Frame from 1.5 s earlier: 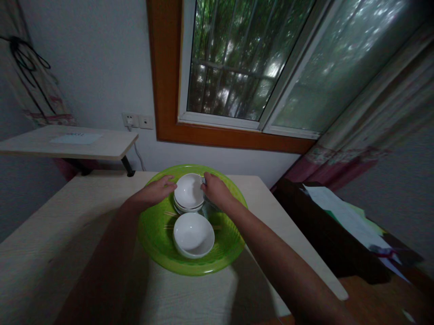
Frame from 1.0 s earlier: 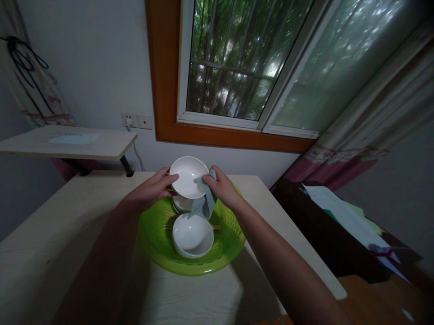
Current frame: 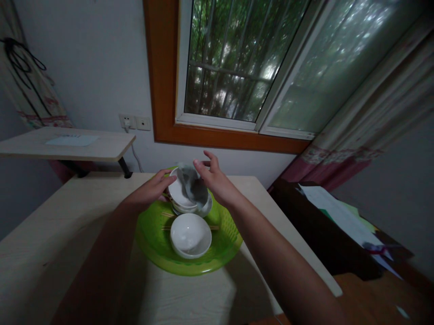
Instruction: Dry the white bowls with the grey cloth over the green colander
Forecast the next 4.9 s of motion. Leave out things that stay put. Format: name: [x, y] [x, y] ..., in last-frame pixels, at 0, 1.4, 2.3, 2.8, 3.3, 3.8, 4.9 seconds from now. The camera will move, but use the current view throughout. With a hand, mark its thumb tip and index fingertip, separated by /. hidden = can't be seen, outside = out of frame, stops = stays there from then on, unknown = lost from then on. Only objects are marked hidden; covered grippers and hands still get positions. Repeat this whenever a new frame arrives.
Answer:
small white bowl: [183, 187] [182, 187] [182, 191] [183, 188] [181, 185] [181, 181] [177, 173]
grey cloth: [193, 183] [210, 187] [209, 193] [227, 177] [201, 191] [200, 186] [194, 191]
left hand: [179, 177]/[179, 173] [177, 180]/[176, 175] [177, 179]/[177, 177] [175, 177]/[175, 175] [175, 176]/[175, 173] [172, 173]/[170, 168] [164, 168]/[163, 164]
right hand: [196, 159]/[203, 152] [216, 172]/[218, 174] [213, 171]/[218, 174] [234, 159]/[234, 161] [208, 171]/[213, 174] [209, 171]/[214, 163] [201, 184]/[204, 170]

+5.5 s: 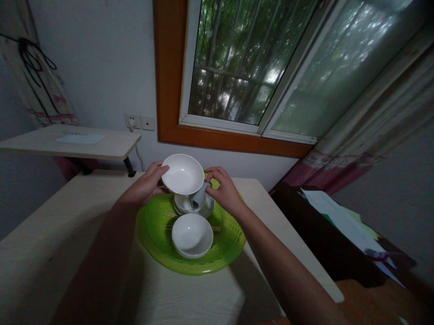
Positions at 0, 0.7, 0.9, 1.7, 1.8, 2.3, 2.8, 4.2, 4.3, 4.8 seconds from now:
grey cloth: [199, 196] [217, 194] [221, 181] [187, 183] [187, 180] [191, 189] [183, 180] [183, 181] [181, 180] [177, 188]
left hand: [169, 167]/[169, 164] [172, 170]/[169, 166] [175, 171]/[170, 166] [175, 170]/[174, 170] [176, 172]/[176, 175] [176, 171]/[177, 171] [175, 170]/[178, 174] [179, 168]/[183, 165] [178, 168]/[182, 165] [173, 165]/[177, 161]
right hand: [208, 187]/[208, 184] [217, 179]/[221, 182] [219, 169]/[223, 173] [173, 223]/[171, 192] [174, 220]/[175, 189] [171, 218]/[179, 199] [164, 223]/[167, 185] [167, 210]/[178, 179] [168, 209]/[182, 179] [168, 217]/[177, 201]

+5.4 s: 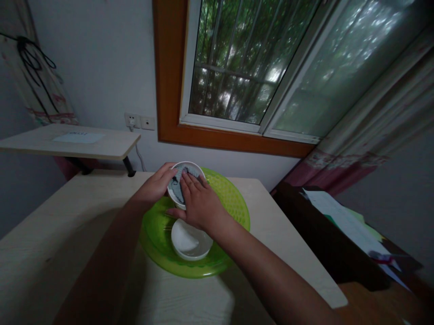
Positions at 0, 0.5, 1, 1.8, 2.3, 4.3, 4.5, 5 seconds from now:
small white bowl: [186, 181] [187, 178] [183, 177] [185, 176] [185, 176] [181, 173] stops
grey cloth: [180, 183] [182, 189] [181, 189] [180, 192] [183, 190] [180, 190] [183, 186] [180, 192]
left hand: [177, 168]/[181, 167] [179, 169]/[182, 162] [174, 167]/[177, 161] [175, 167]/[178, 160] [176, 170]/[179, 161] [169, 165]/[173, 155] stops
right hand: [168, 210]/[181, 179] [167, 222]/[175, 193] [176, 218]/[175, 195] [174, 218]/[171, 192] [175, 217]/[174, 192] [186, 214]/[177, 192] [196, 205]/[185, 190] [184, 221]/[177, 193]

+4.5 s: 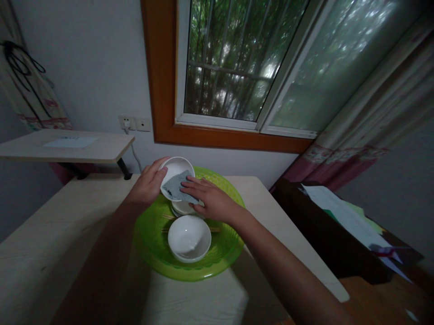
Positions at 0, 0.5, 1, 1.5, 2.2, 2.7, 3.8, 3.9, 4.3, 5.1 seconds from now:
grey cloth: [178, 188] [174, 194] [180, 187] [171, 181] [172, 192] [177, 185] [174, 196] [176, 197] [170, 193] [176, 193]
left hand: [165, 168]/[170, 159] [163, 167]/[169, 157] [169, 170]/[174, 159] [166, 167]/[173, 160] [169, 170]/[177, 165] [173, 171]/[180, 167] [164, 167]/[171, 160] stops
right hand: [192, 206]/[180, 191] [179, 224]/[171, 195] [192, 207]/[182, 191] [164, 222]/[163, 194] [165, 230]/[169, 204] [165, 217]/[177, 184] [185, 195]/[174, 187] [185, 191]/[175, 183] [171, 212]/[166, 194] [179, 208]/[174, 197]

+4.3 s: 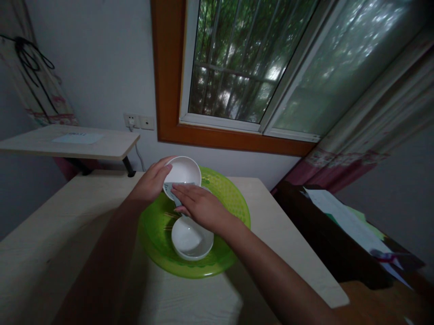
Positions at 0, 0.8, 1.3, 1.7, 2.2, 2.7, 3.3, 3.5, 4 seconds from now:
small white bowl: [182, 176] [182, 179] [182, 178] [183, 180] [183, 179] [185, 178] [180, 175] [176, 183] [180, 184]
grey cloth: [176, 191] [180, 191] [179, 198] [182, 193] [179, 199] [177, 205] [186, 188] [186, 193] [183, 194]
left hand: [171, 164]/[177, 158] [171, 166]/[177, 161] [172, 168]/[177, 161] [175, 172]/[179, 165] [173, 169]/[177, 163] [175, 169]/[178, 164] [168, 178]/[171, 162] [170, 175]/[170, 166] [177, 168]/[181, 164]
right hand: [176, 210]/[171, 192] [183, 206]/[178, 196] [174, 220]/[168, 190] [181, 216]/[178, 194] [179, 199]/[166, 191] [175, 208]/[170, 193] [190, 199]/[185, 195] [192, 204]/[186, 200] [188, 205]/[183, 199]

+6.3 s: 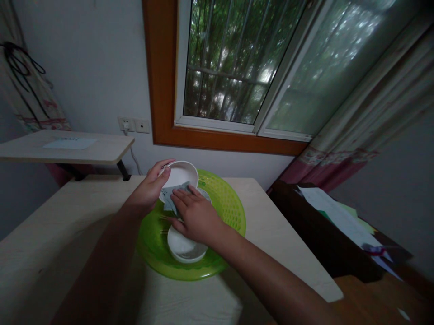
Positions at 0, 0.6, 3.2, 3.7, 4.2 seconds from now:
grey cloth: [173, 197] [183, 194] [179, 189] [167, 199] [165, 191]
right hand: [170, 220]/[171, 196] [188, 203]/[181, 198] [183, 205]/[177, 191] [162, 224]/[159, 195] [158, 220]/[162, 190]

